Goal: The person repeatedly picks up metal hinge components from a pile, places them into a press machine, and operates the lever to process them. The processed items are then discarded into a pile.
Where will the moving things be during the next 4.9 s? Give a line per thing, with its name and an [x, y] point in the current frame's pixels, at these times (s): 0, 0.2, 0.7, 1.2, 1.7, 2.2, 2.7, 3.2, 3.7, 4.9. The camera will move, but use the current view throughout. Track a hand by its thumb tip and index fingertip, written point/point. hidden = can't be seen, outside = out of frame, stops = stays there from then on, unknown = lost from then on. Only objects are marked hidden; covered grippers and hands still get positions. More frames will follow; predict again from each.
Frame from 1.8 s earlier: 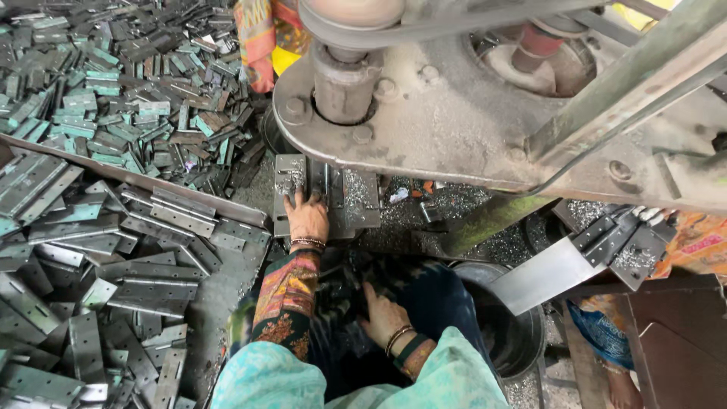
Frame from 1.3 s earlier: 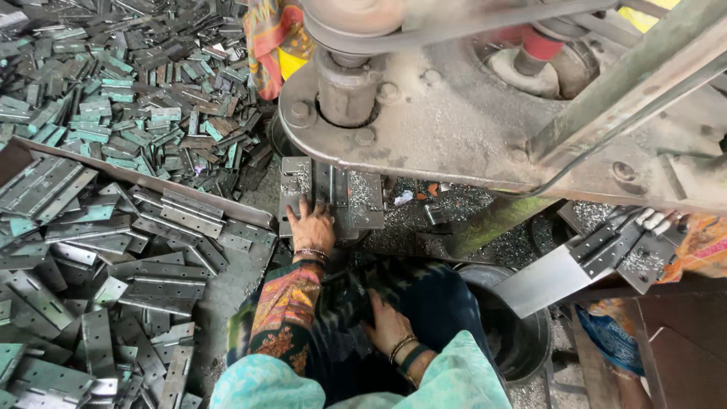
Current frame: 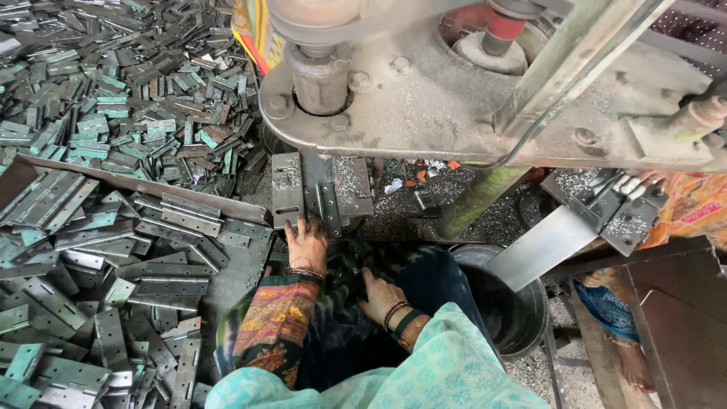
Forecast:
steel hinge with holes: [321, 208] [324, 205] [345, 205] [326, 211] [326, 189] [325, 190] [322, 181] [322, 178] stops
black press lever handle: [358, 282] [356, 281] [351, 264] [355, 271] [358, 278] [361, 281] [364, 291] [358, 285] [354, 262] [359, 287]
left hand: [322, 238]/[321, 226] [319, 227]/[320, 218] [315, 205]/[318, 197] [325, 230]/[319, 215] [322, 217]/[323, 216] [323, 215]/[322, 214] [323, 210]/[321, 210] [322, 198]/[319, 195] [320, 198]/[316, 192] [320, 196]/[316, 187]
right hand: [361, 304]/[366, 266] [356, 300]/[365, 267] [366, 217]/[370, 212] [346, 245]/[338, 226] [367, 312]/[368, 265] [363, 304]/[368, 262] [360, 306]/[368, 272] [358, 304]/[365, 270] [356, 286]/[361, 253] [359, 303]/[366, 267]

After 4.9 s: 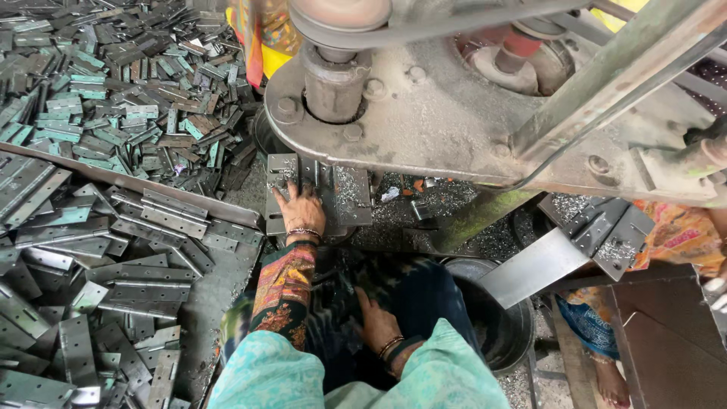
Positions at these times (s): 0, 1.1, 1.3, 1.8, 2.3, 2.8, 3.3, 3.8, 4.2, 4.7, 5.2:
black press lever handle: [352, 302] [353, 305] [348, 291] [348, 288] [350, 299] [349, 302] [353, 305] [349, 295] [352, 292] [357, 285] [359, 294]
left hand: [316, 205]/[312, 195] [317, 201]/[309, 209] [315, 205]/[307, 202] [316, 211]/[311, 205] [317, 207]/[311, 202] [315, 203]/[308, 203] [316, 206]/[310, 207] [314, 202]/[309, 194] [245, 225]/[234, 213] [197, 315]/[184, 305] [200, 281]/[196, 273]
right hand: [352, 320]/[360, 282] [362, 335]/[363, 293] [354, 315]/[360, 283] [355, 312]/[360, 276] [356, 320]/[360, 282] [356, 324]/[359, 284] [355, 325]/[361, 289] [355, 318]/[360, 278] [356, 313]/[361, 280] [359, 307]/[363, 271] [360, 317]/[363, 279]

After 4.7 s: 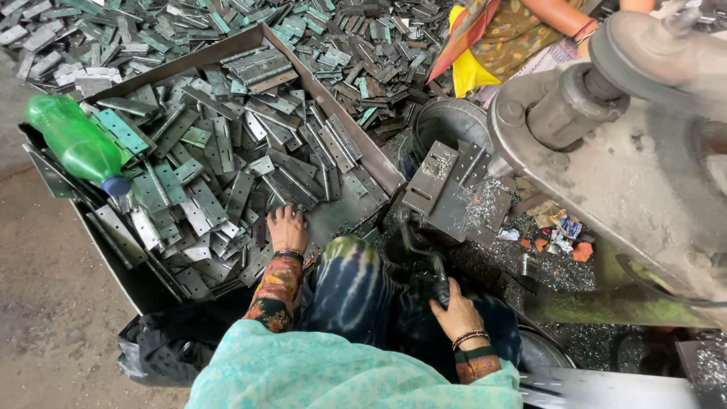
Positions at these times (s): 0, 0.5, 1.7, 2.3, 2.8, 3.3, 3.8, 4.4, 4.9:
steel hinge with holes: hidden [312, 190] [450, 214] [450, 201] [454, 194] [454, 194] [462, 183] [465, 176] [453, 191]
black press lever handle: [440, 284] [438, 292] [427, 287] [429, 294] [431, 292] [428, 304] [425, 305] [429, 303] [426, 297]
left hand: [304, 224]/[300, 211] [319, 201]/[319, 193] [428, 251]/[447, 241] [426, 231]/[430, 219] [437, 223]/[437, 211] [435, 220]/[440, 208] [446, 209]/[447, 198] [452, 192]/[453, 184] [435, 215]/[436, 204]
right hand: [431, 302]/[451, 276] [429, 311]/[449, 283] [421, 304]/[442, 279] [421, 310]/[444, 285] [423, 311]/[444, 284] [421, 319]/[444, 288] [416, 315]/[437, 293] [415, 319]/[439, 296] [420, 315]/[440, 289]

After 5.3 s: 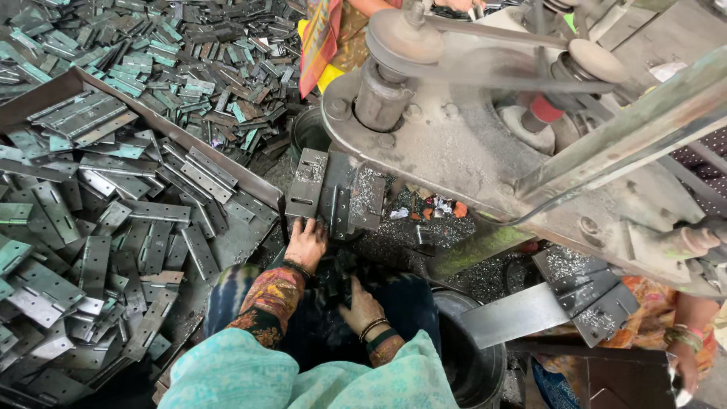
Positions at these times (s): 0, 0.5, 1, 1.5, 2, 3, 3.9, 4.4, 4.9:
steel hinge with holes: [334, 211] [351, 233] [340, 215] [336, 200] [336, 194] [339, 175] [345, 161] stops
steel hinge with holes: [200, 250] [200, 250] [200, 250] [200, 250] [200, 250] [200, 250] [200, 250] [189, 253] [183, 251]
left hand: [317, 246]/[322, 228] [323, 224]/[321, 216] [326, 232]/[322, 206] [326, 231]/[329, 212] [329, 223]/[327, 209] [331, 205]/[333, 195] [339, 198]/[337, 191] [226, 261]/[207, 245] [212, 265]/[191, 252]
right hand: [341, 309]/[356, 275] [364, 249]/[368, 239] [350, 244]/[344, 221] [337, 318]/[353, 282] [341, 309]/[353, 275] [334, 314]/[350, 286] [346, 313]/[361, 282] [344, 312]/[355, 279] [345, 308]/[353, 275]

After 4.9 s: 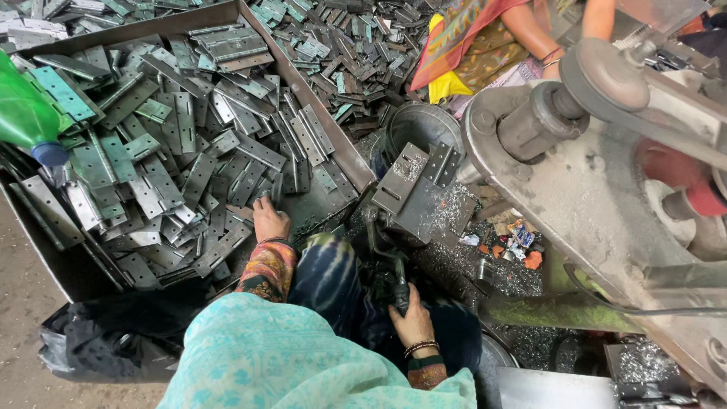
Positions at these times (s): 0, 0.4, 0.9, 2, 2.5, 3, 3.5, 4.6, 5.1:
steel hinge with holes: [269, 195] [274, 200] [278, 204] [285, 199] [285, 204] [296, 205] [429, 261] [456, 288] [455, 300]
left hand: [283, 216]/[270, 197] [276, 203]/[261, 188] [286, 219]/[275, 200] [284, 221]/[276, 197] [290, 218]/[271, 190] [281, 198]/[280, 187] [396, 262]/[399, 231] [414, 276]/[424, 259] [408, 272]/[419, 265]
right hand: [391, 307]/[409, 280] [389, 307]/[410, 280] [385, 310]/[406, 282] [387, 309]/[408, 280] [387, 307]/[409, 280] [388, 305]/[412, 278] [402, 284]/[419, 259] [415, 316]/[427, 293] [443, 317]/[428, 302]

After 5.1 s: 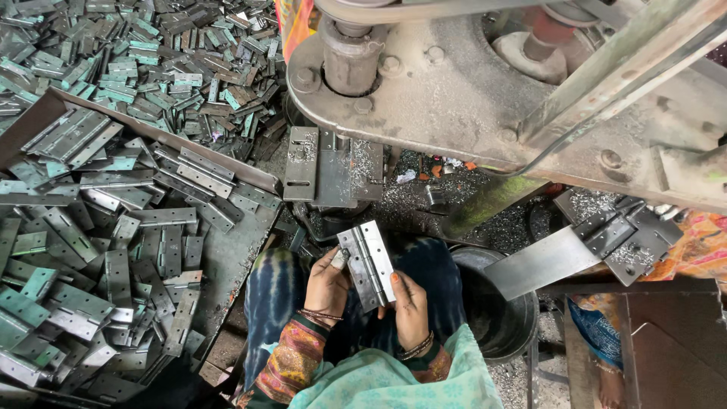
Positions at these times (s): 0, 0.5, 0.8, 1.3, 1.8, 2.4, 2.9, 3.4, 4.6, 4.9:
steel hinge with holes: [367, 266] [354, 244] [329, 202] [339, 181] [335, 161] [343, 179] [341, 160] [335, 149] [330, 200] [332, 223]
black press lever handle: hidden hidden hidden [360, 267] [356, 265] [365, 291] [359, 283] [357, 261] [354, 271] [356, 256]
left hand: [344, 255]/[354, 242] [327, 235]/[328, 223] [307, 224]/[289, 208] [334, 216]/[330, 198] [328, 208]/[326, 192] [333, 205]/[332, 190] [334, 184]/[336, 173] [329, 177]/[328, 171] [322, 230]/[321, 215] [326, 230]/[325, 215]
right hand: [394, 276]/[379, 269] [379, 249]/[366, 255] [351, 220]/[344, 220] [361, 290]/[368, 253] [352, 285]/[364, 255] [356, 301]/[369, 270] [357, 288]/[367, 255] [357, 287]/[367, 255] [351, 289]/[362, 256] [351, 268]/[364, 240]

